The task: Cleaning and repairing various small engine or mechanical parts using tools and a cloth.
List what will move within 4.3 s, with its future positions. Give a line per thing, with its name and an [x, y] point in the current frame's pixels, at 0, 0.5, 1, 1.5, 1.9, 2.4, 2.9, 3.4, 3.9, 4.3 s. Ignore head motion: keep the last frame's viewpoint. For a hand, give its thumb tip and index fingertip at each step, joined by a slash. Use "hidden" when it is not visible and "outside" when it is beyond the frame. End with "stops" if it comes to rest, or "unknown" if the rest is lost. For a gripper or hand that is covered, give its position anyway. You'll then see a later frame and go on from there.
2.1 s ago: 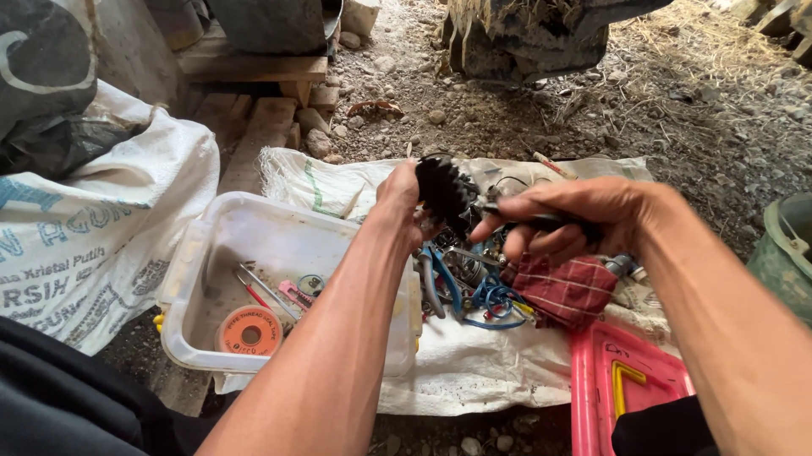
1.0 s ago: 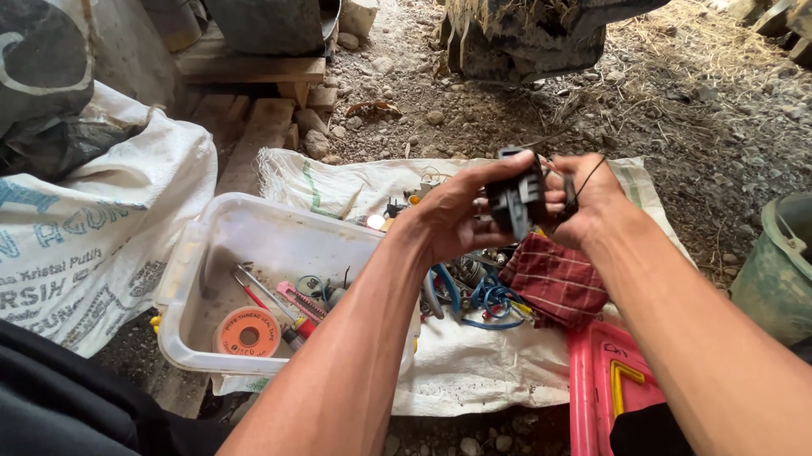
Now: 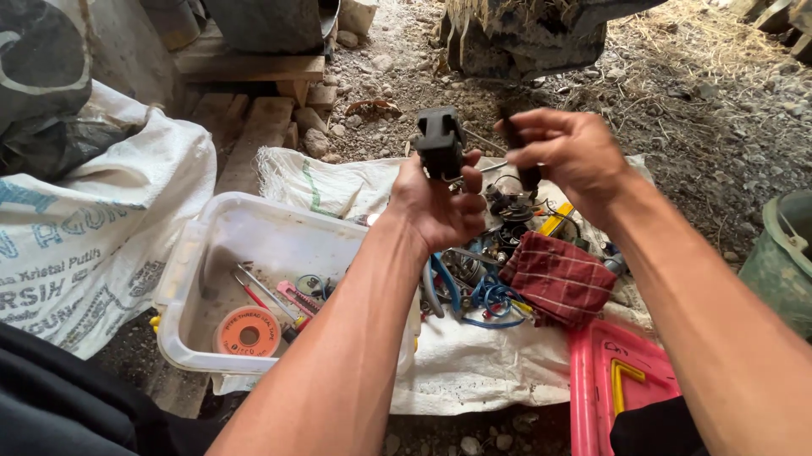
black toothed plastic part with wire hinge: [441, 144] [445, 145] [480, 150] [440, 153] [482, 170] [481, 163] [477, 170] [485, 177] [437, 164] [472, 171]
red plaid cloth: [558, 279] [558, 279] [558, 279] [558, 279] [558, 279] [558, 279] [558, 279] [553, 237] [481, 188] [504, 200]
left hand: [431, 146]/[477, 150] [439, 160]/[464, 160] [508, 201]/[457, 131] [427, 126]/[444, 153] [482, 160]/[487, 174] [467, 151]/[485, 161] [482, 174]/[466, 159] [483, 194]/[481, 173] [439, 149]/[411, 148] [482, 192]/[456, 149]
right hand: [511, 151]/[504, 123] [509, 150]/[493, 157] [519, 146]/[515, 145] [488, 172]/[471, 170] [513, 175]/[510, 140] [488, 157]/[498, 146] [567, 210]/[601, 203] [568, 209]/[566, 208] [499, 190]/[460, 157] [508, 166]/[494, 158]

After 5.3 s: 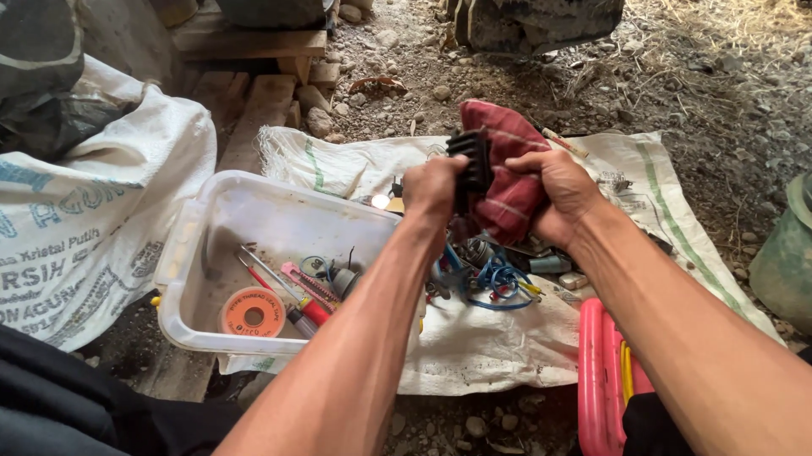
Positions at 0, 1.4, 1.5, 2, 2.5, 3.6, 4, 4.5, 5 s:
black toothed plastic part with wire hinge: [471, 165] [337, 220] [340, 205] [357, 194] [396, 144] [428, 156] [397, 184] [345, 210] [353, 272]
red plaid cloth: [504, 171] [568, 268] stops
left hand: [465, 164]/[461, 176] [349, 190]/[348, 192] [352, 192]/[348, 192] [369, 174]/[361, 175] [375, 106]/[380, 125] [418, 134]/[420, 142] [390, 178]/[393, 169] [337, 202]/[347, 193] [354, 281]/[346, 277]
right hand: [509, 161]/[499, 142] [362, 215]/[354, 215] [398, 204]/[390, 211] [446, 246]/[444, 252] [471, 143]/[460, 125] [463, 166]/[472, 147] [434, 178]/[429, 175] [382, 213]/[378, 219] [381, 269]/[385, 276]

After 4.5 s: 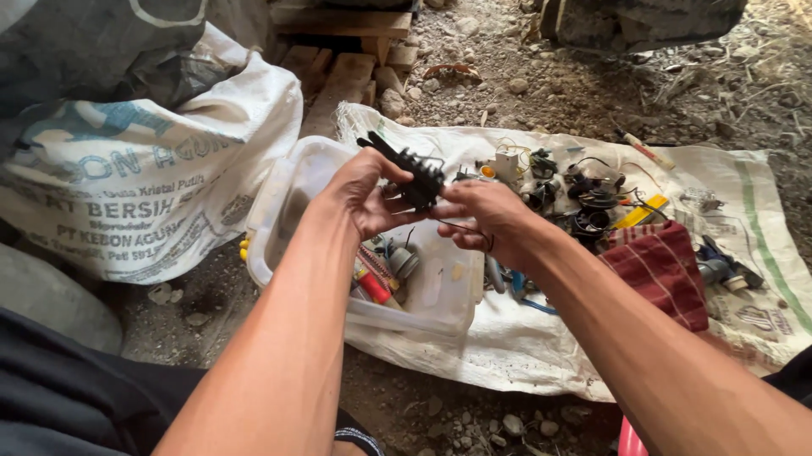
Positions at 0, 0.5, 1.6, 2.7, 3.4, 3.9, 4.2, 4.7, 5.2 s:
black toothed plastic part with wire hinge: [416, 180] [411, 238] [386, 211] [392, 247] stops
red plaid cloth: [658, 274] [658, 274] [658, 274] [658, 274] [658, 274] [658, 274] [658, 274] [640, 279] [594, 206]
blue cable with red and yellow plugs: [535, 300] [535, 300] [535, 300] [535, 300] [551, 282] [572, 243] [585, 172] [543, 173] [558, 169]
left hand: [405, 173]/[415, 166] [409, 254]/[401, 250] [376, 231]/[371, 241] [400, 187]/[388, 203] [530, 180]/[519, 183] [567, 224]/[539, 198] [596, 169]/[580, 174] [561, 175]/[547, 185] [559, 168]/[551, 184]
right hand: [447, 190]/[442, 197] [436, 247]/[440, 254] [394, 249]/[396, 246] [564, 243]/[558, 239] [561, 291]/[574, 283] [588, 247]/[582, 239] [612, 163]/[602, 158] [622, 253]/[674, 250] [618, 177]/[608, 169]

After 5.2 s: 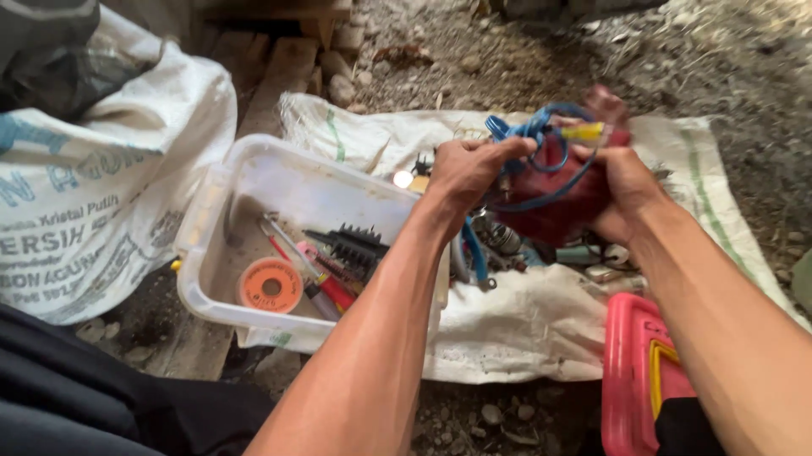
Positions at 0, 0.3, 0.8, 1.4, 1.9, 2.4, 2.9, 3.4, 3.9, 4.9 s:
red plaid cloth: [565, 184] [561, 151] [553, 162] [623, 213] [621, 273] stops
blue cable with red and yellow plugs: [535, 146] [460, 125] [536, 152] [466, 148] [503, 141] [582, 93] [557, 145] [558, 117] [536, 136] [545, 138]
left hand: [529, 146]/[521, 164] [456, 145]/[453, 151] [565, 167]/[527, 147] [473, 124]/[469, 130] [479, 120]/[477, 128] [451, 113]/[434, 99] [545, 135]/[538, 134] [443, 141]/[449, 136] [532, 156]/[524, 142] [532, 119]/[514, 130]
right hand: [585, 153]/[574, 146] [594, 103]/[557, 100] [556, 125]/[530, 129] [623, 181]/[635, 169] [529, 132]/[519, 143] [653, 62]/[645, 75] [592, 103]/[602, 108] [634, 93]/[634, 106] [568, 109]/[553, 137] [557, 93]/[549, 120]

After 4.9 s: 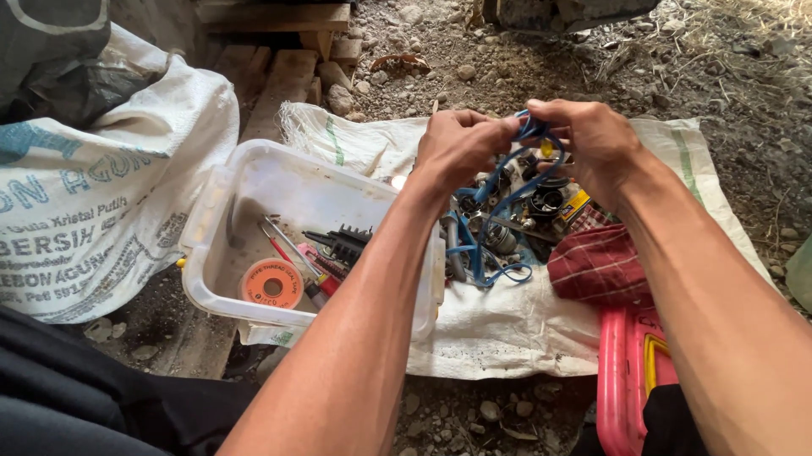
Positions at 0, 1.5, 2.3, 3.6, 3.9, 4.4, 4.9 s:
blue cable with red and yellow plugs: [524, 142] [527, 150] [509, 180] [541, 170] [529, 165] [515, 169] [506, 167]
left hand: [515, 126]/[499, 137] [520, 116]/[514, 140] [507, 46]/[509, 63] [518, 67]/[528, 92] [490, 29]/[504, 73] [507, 46]/[526, 42] [462, 89]/[479, 74]
right hand: [538, 100]/[531, 126] [586, 68]/[587, 101] [552, 105]/[538, 135] [540, 63]/[536, 67] [522, 64]/[511, 95] [511, 106]/[505, 140] [502, 133]/[501, 141]

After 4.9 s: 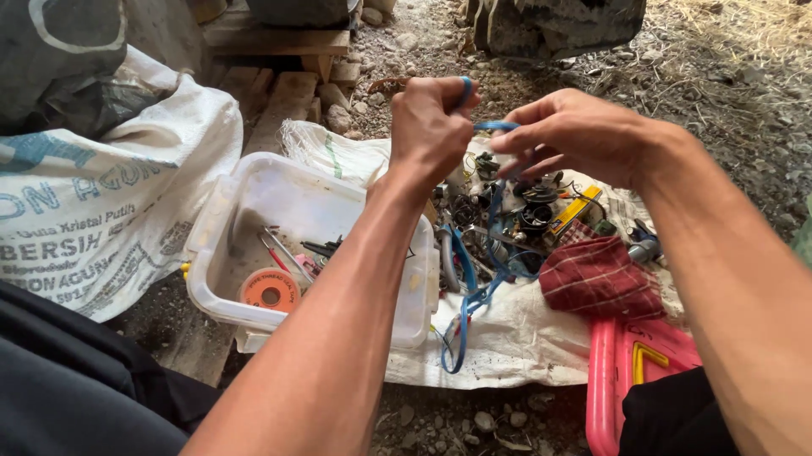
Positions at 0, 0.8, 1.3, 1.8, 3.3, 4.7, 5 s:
blue cable with red and yellow plugs: [497, 177] [506, 142] [464, 125] [509, 128] [418, 79] [451, 96] [445, 135]
left hand: [456, 106]/[471, 92] [487, 40]/[512, 28] [439, 49]/[445, 23] [475, 126]/[506, 135] [432, 63]/[429, 58] [462, 122]/[469, 76] [436, 155]/[445, 151]
right hand: [493, 145]/[493, 153] [516, 82]/[500, 125] [481, 149]/[473, 175] [529, 93]/[530, 108] [479, 153]/[466, 172] [464, 192]/[455, 210] [482, 171]/[482, 190]

